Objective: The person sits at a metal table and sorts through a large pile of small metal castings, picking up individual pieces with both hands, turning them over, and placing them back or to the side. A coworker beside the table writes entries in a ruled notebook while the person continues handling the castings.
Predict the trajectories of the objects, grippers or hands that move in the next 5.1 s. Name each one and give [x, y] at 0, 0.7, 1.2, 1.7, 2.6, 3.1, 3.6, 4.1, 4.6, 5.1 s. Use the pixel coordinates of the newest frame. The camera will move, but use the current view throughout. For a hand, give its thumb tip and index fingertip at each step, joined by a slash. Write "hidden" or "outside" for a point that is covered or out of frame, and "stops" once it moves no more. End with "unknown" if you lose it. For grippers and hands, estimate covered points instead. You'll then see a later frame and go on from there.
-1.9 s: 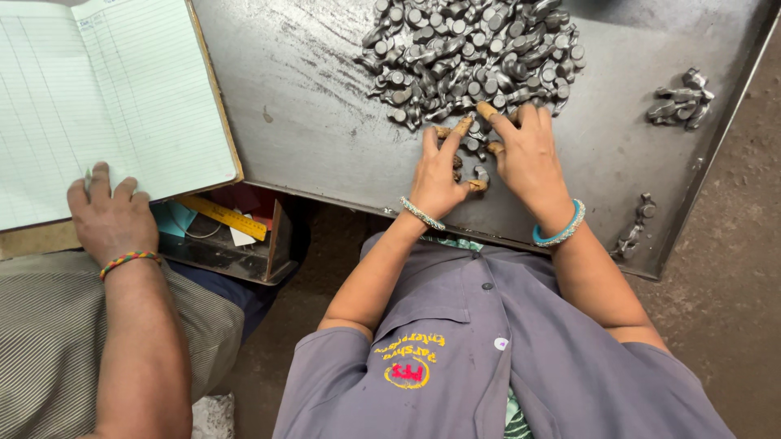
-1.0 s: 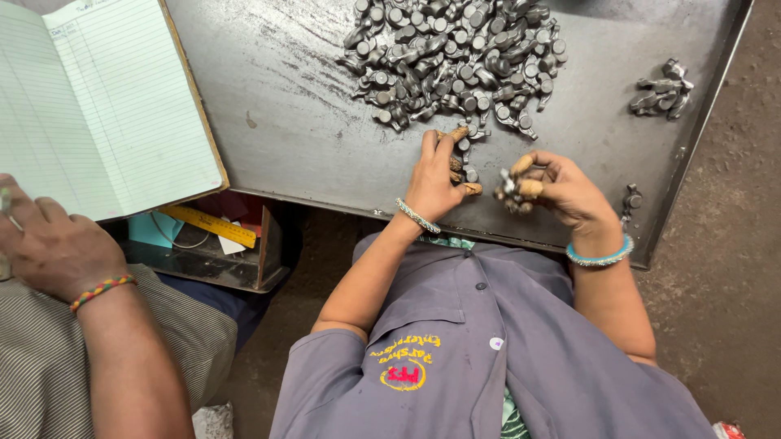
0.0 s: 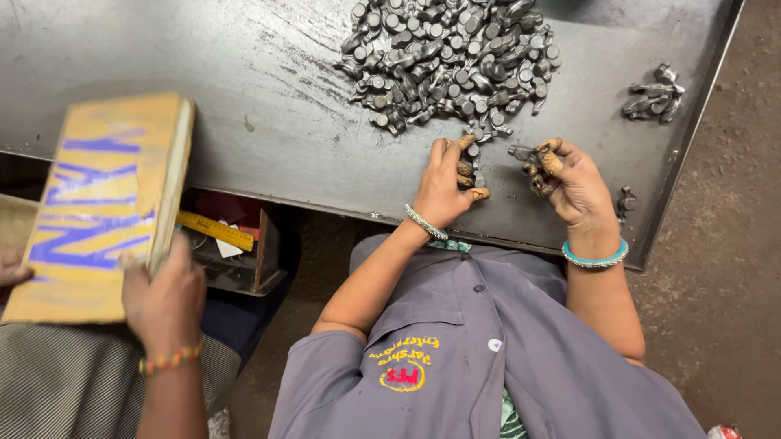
small metal casting: hidden [513, 127] [501, 160] hidden hidden hidden hidden hidden hidden hidden
small metal casting: hidden hidden hidden hidden hidden [468, 152] [468, 152] [503, 152] [491, 177] hidden
left hand: [485, 193]/[471, 136] [472, 186]/[456, 142] [488, 172]/[491, 148] [476, 177]/[467, 150] [469, 173]/[475, 152] [430, 142]/[399, 101] [429, 150]/[400, 114] [471, 173]/[462, 135] [476, 180]/[480, 165] [421, 154]/[402, 119]
right hand: [542, 154]/[544, 147] [508, 135]/[519, 116] [527, 153]/[526, 150] [525, 133]/[530, 123] [514, 153]/[515, 151] [557, 83]/[573, 58] [469, 159]/[469, 151] [519, 155]/[526, 140] [505, 172]/[503, 165] [478, 162]/[474, 130]

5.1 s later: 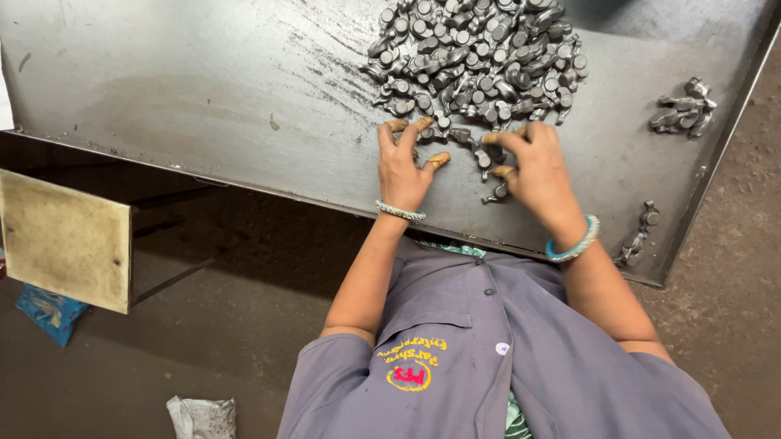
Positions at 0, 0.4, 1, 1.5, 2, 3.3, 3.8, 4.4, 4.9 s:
small metal casting: [497, 193] [497, 193] [497, 193] [497, 193] [497, 193] [542, 168] hidden hidden hidden
small metal casting: [494, 151] [524, 160] [518, 176] hidden hidden hidden hidden hidden hidden
small metal casting: [482, 161] [482, 161] [482, 161] [479, 160] [539, 164] hidden hidden hidden hidden
small metal casting: hidden hidden hidden hidden hidden [505, 152] [505, 152] [511, 169] hidden
left hand: [440, 158]/[423, 123] [446, 160]/[431, 130] [453, 162]/[436, 134] [444, 164]/[435, 133] [470, 172]/[459, 123] [491, 185]/[490, 141] [493, 190]/[486, 144] [495, 180]/[498, 151] [478, 159]/[453, 119]
right hand: [497, 169]/[495, 137] [530, 163]/[541, 144] [534, 171]/[520, 157] [493, 170]/[485, 153] [549, 157]/[537, 147] [553, 164]/[538, 157] [573, 143]/[582, 116] [536, 156]/[534, 154] [552, 139]/[560, 111]

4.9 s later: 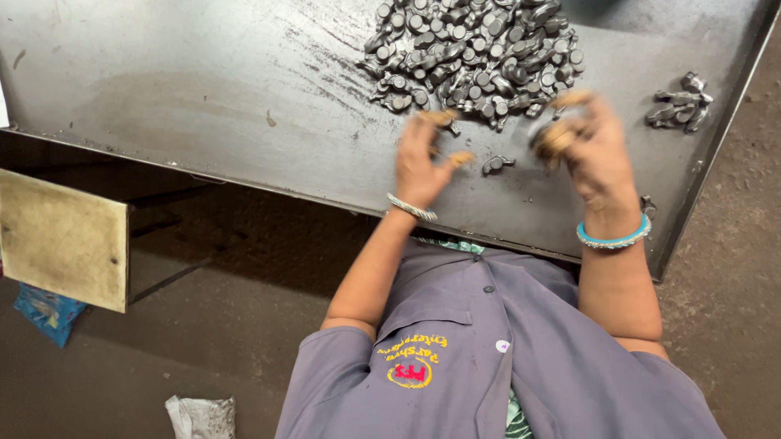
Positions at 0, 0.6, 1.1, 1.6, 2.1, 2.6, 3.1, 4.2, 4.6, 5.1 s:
small metal casting: [497, 163] [513, 163] [520, 163] [522, 174] [506, 191] hidden hidden hidden hidden hidden
small metal casting: hidden hidden hidden hidden hidden [491, 162] [512, 181] hidden hidden hidden
small metal casting: hidden hidden hidden hidden hidden hidden hidden [473, 166] [528, 169] [518, 185]
small metal casting: hidden hidden hidden hidden hidden hidden hidden [453, 163] [457, 162] [494, 164]
left hand: [475, 155]/[450, 115] [397, 123]/[381, 66] [471, 179]/[452, 141] [502, 180]/[497, 161] [486, 170]/[481, 162] [452, 177]/[449, 142] [470, 172]/[459, 145] [442, 175]/[435, 151] [459, 174]/[450, 150] [489, 174]/[477, 152]
right hand: [549, 135]/[557, 107] [510, 159]/[515, 148] [539, 166]/[546, 146] [536, 172]/[529, 156] [518, 187]/[516, 182] [483, 181]/[488, 140] [507, 188]/[521, 175] [487, 176]/[473, 152] [541, 165]/[531, 150] [532, 181]/[524, 167]

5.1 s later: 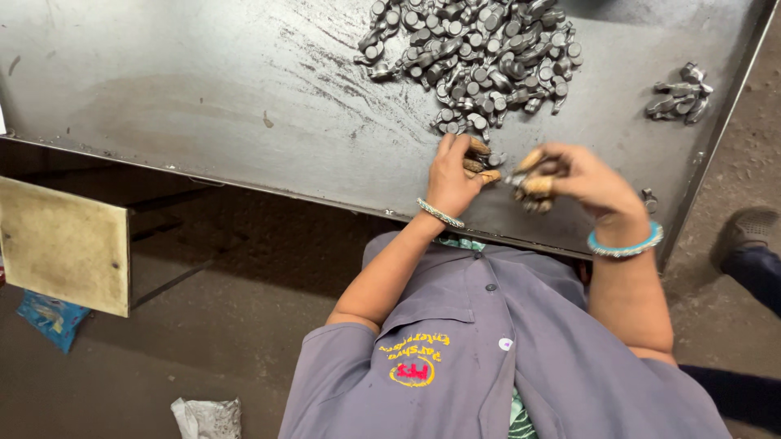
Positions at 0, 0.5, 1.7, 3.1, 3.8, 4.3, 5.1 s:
small metal casting: hidden hidden hidden [515, 168] [517, 168] [701, 76] [699, 80]
left hand: [489, 171]/[476, 148] [465, 147]/[469, 134] [455, 143]/[443, 94] [496, 166]/[495, 136] [492, 163]/[491, 145] [404, 85]/[351, 13] [430, 151]/[404, 90]
right hand: [531, 176]/[523, 162] [492, 171]/[499, 156] [477, 116]/[477, 100] [524, 166]/[518, 156] [519, 178]/[521, 160] [700, 95]/[724, 75] [518, 174]/[540, 155]

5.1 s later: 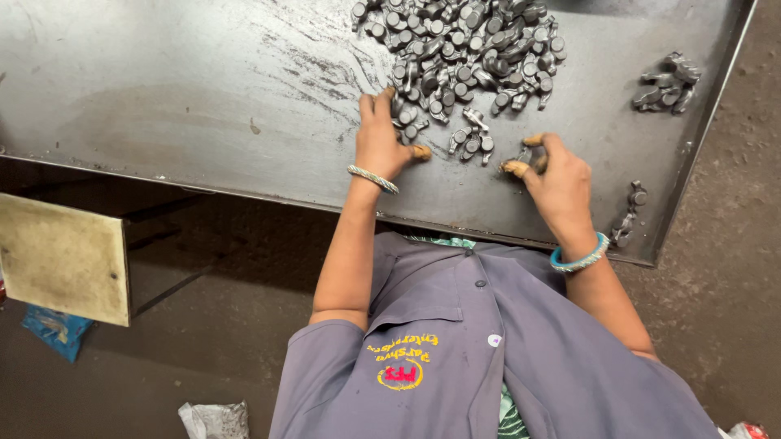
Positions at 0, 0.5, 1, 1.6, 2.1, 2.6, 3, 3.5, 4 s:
small metal casting: hidden hidden hidden [488, 141] [510, 155] [497, 175] hidden hidden hidden
left hand: [420, 150]/[391, 90] [444, 160]/[407, 104] [444, 158]/[408, 104] [446, 159]/[409, 102] [483, 181]/[470, 143] [473, 178]/[479, 160] [452, 156]/[451, 135] [446, 155]/[447, 126] [455, 170]/[456, 144]
right hand: [509, 170]/[530, 150] [519, 167]/[531, 149] [561, 148]/[536, 142] [481, 156]/[491, 116] [518, 164]/[525, 139] [513, 172]/[509, 164] [502, 116]/[515, 79] [502, 164]/[497, 142] [491, 174]/[492, 138]

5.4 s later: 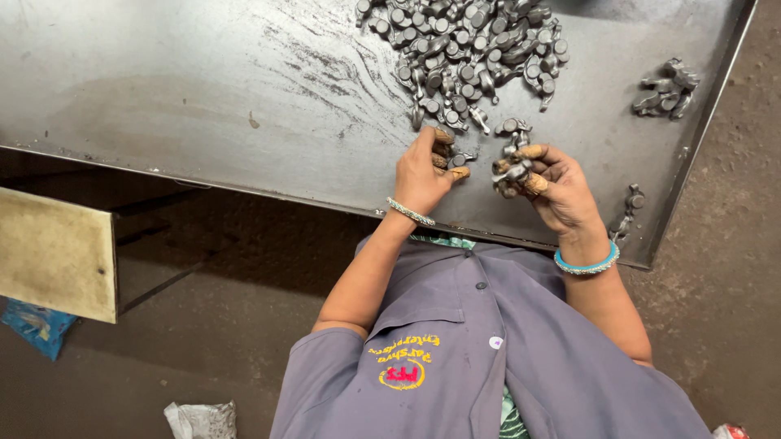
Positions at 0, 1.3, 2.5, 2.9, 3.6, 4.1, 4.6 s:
small metal casting: [511, 174] [529, 148] [724, 45] stops
small metal casting: hidden hidden [502, 126] [544, 115] [510, 159] hidden hidden
left hand: [462, 168]/[442, 143] [455, 163]/[438, 141] [411, 73]/[392, 48] [441, 139]/[414, 107] [484, 171]/[487, 158] [463, 171]/[444, 135] [461, 169]/[458, 136]
right hand: [531, 177]/[523, 156] [531, 159]/[547, 132] [490, 144]/[500, 119] [545, 121]/[558, 98] [531, 161]/[520, 149] [568, 129]/[600, 99] [541, 167]/[559, 148]

